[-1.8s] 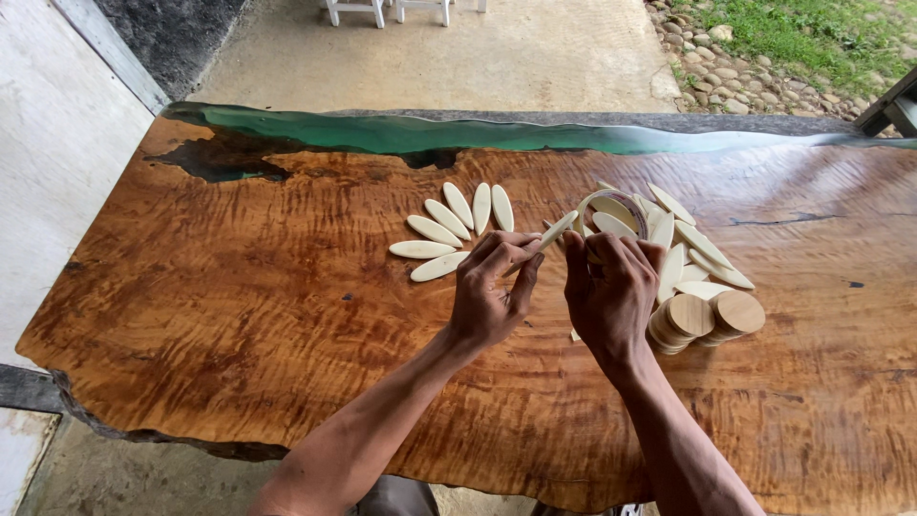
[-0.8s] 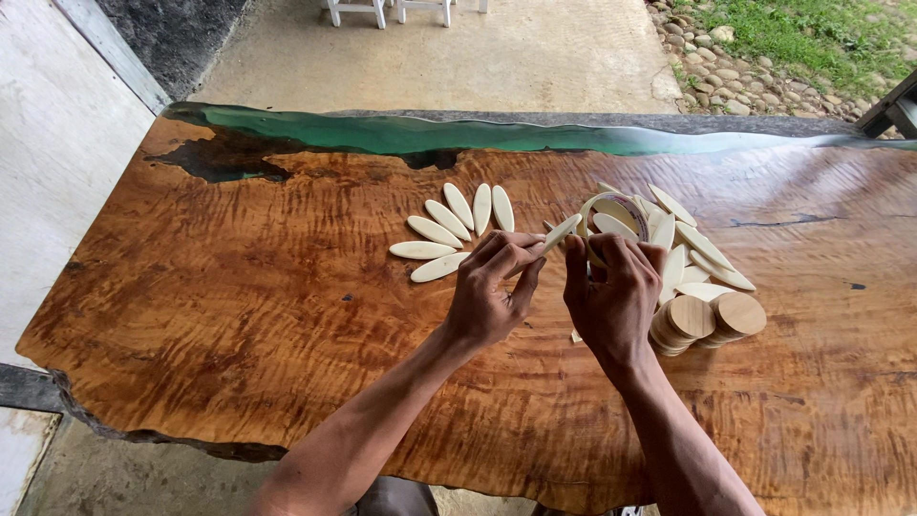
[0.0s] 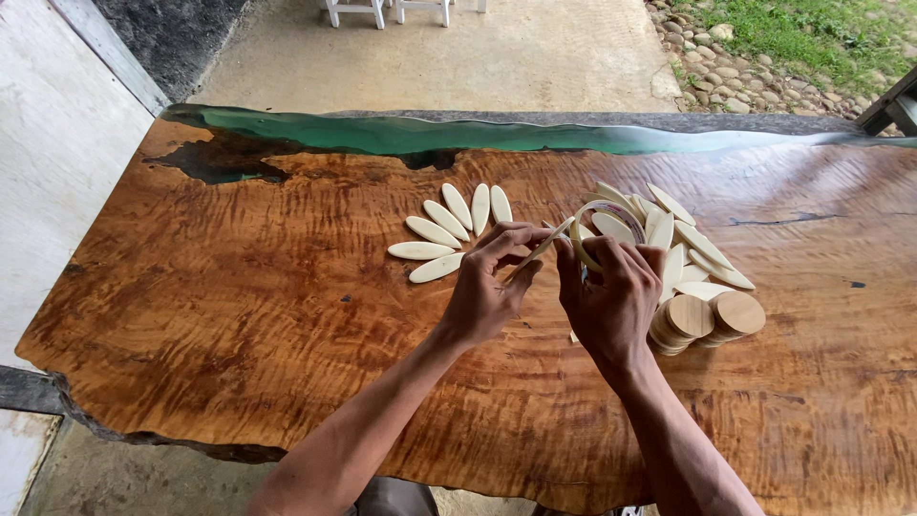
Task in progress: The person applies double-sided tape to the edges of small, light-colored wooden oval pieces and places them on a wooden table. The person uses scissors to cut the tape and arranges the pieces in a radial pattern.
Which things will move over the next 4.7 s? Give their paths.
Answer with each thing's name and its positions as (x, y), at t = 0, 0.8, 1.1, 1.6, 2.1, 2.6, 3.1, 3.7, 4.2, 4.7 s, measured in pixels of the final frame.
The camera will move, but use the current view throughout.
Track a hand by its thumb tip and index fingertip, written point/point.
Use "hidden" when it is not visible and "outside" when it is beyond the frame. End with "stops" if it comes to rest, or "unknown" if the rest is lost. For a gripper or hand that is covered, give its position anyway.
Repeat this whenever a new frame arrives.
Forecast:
roll of double-sided tape: (608, 235) (592, 242) (592, 244) (578, 248) (583, 241) (589, 235) (588, 237) (584, 236) (586, 237) (574, 239)
left hand: (538, 261)/(549, 231) (539, 252)/(542, 246) (541, 251)/(545, 243) (533, 249)/(535, 244) (536, 245)/(539, 233) (540, 248)/(542, 242) (542, 250)/(540, 243) (541, 251)/(536, 247) (541, 251)/(537, 251) (540, 252)/(533, 255)
right hand: (559, 236)/(582, 263) (541, 247)/(567, 268) (541, 245)/(568, 266) (540, 249)/(560, 269) (545, 247)/(554, 267) (548, 242)/(561, 266) (546, 241)/(561, 267) (547, 244)/(560, 269) stops

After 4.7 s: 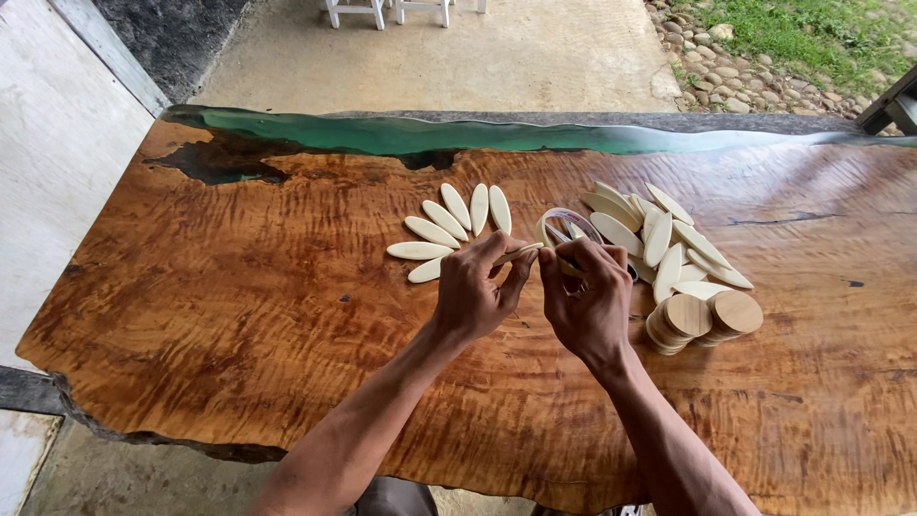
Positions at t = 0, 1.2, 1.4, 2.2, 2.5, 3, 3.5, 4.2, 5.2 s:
light wooden oval piece: (519, 251) (511, 254) (526, 245) (525, 253) (526, 273) stops
right hand: (542, 248)/(551, 273) (545, 255)/(541, 272) (548, 250)/(547, 267) (542, 254)/(546, 268) (539, 255)/(543, 269) (529, 257)/(541, 274) (533, 261)/(540, 273) (535, 261)/(542, 272) (529, 264)/(530, 270)

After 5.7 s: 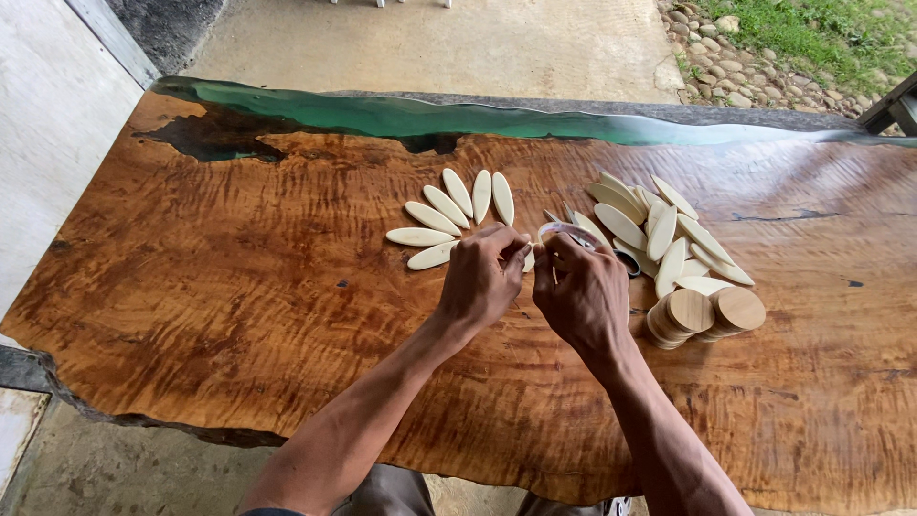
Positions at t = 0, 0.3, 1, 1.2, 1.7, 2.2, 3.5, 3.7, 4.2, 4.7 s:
light wooden oval piece: (527, 259) (525, 258) (522, 254) (521, 254) (527, 244) (526, 233) (539, 228) stops
left hand: (530, 243)/(526, 254) (529, 242)/(526, 253) (521, 245)/(522, 238) (520, 249)/(524, 240) (529, 243)/(529, 237) (522, 234)/(525, 230) (533, 234)/(537, 230) (535, 235)/(536, 228) (536, 237)/(539, 228) (524, 236)/(525, 227)
right hand: (541, 247)/(545, 264) (540, 249)/(545, 261) (533, 248)/(542, 269) (534, 248)/(543, 269) (530, 249)/(546, 266) (530, 248)/(539, 268) (545, 237)/(561, 268) (542, 237)/(561, 273) (544, 235)/(562, 275) (535, 243)/(543, 259)

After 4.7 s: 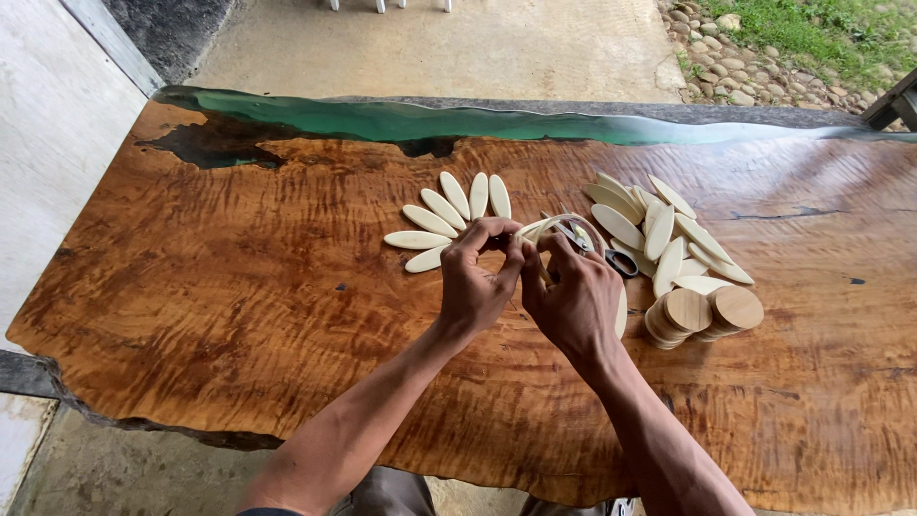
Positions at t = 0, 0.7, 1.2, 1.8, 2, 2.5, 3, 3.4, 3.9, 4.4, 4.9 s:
roll of double-sided tape: (569, 244) (579, 237) (581, 237) (582, 239) (584, 238) (591, 233) (588, 235) (582, 236) (592, 241) stops
right hand: (528, 246)/(537, 261) (530, 239)/(555, 278) (534, 238)/(558, 279) (538, 236)/(560, 283) (536, 238)/(561, 284) (543, 237)/(565, 278) (535, 239)/(556, 265) (531, 248)/(547, 259) (534, 241)/(562, 278) (536, 238)/(574, 282) (539, 238)/(577, 284)

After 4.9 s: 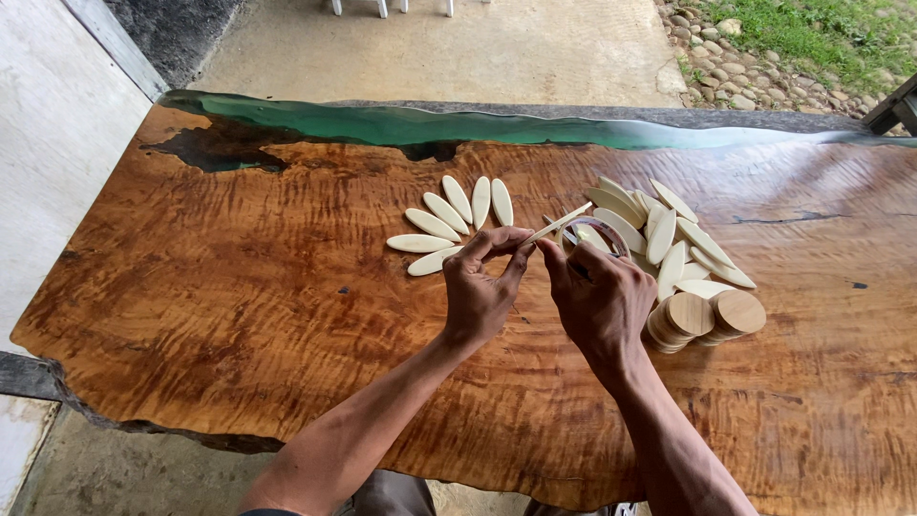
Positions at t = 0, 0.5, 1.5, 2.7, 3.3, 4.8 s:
roll of double-sided tape: (593, 247) (591, 249) (571, 244) (595, 234) (610, 225) (616, 229)
right hand: (543, 241)/(581, 287) (542, 244)/(580, 287) (534, 258)/(543, 264) (555, 232)/(580, 269) (562, 228)/(596, 271) (543, 233)/(587, 257)

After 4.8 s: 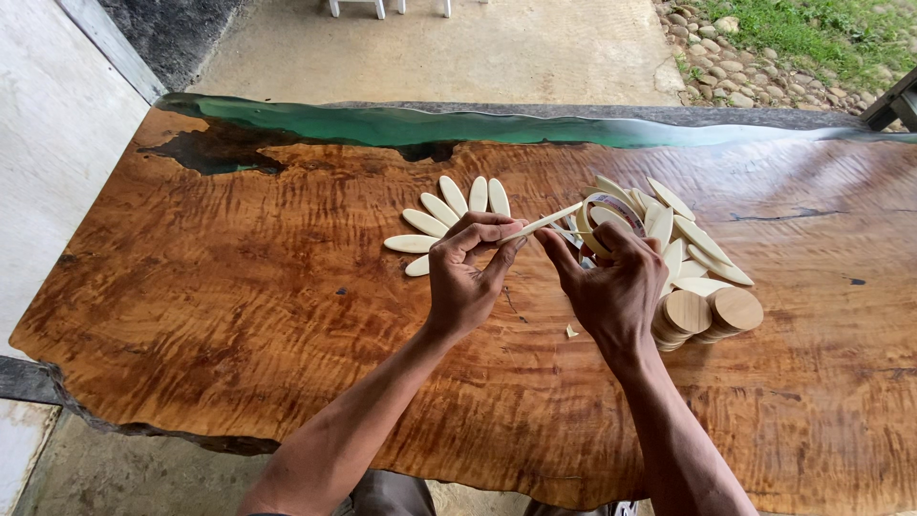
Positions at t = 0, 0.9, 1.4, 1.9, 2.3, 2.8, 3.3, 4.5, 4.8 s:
left hand: (526, 238)/(520, 230) (528, 242)/(526, 232) (534, 252)/(522, 247) (523, 242)/(512, 243) (524, 241)/(512, 241) (522, 240)/(511, 241) (535, 251)/(544, 240) (525, 249)/(529, 260) (525, 250)/(530, 255)

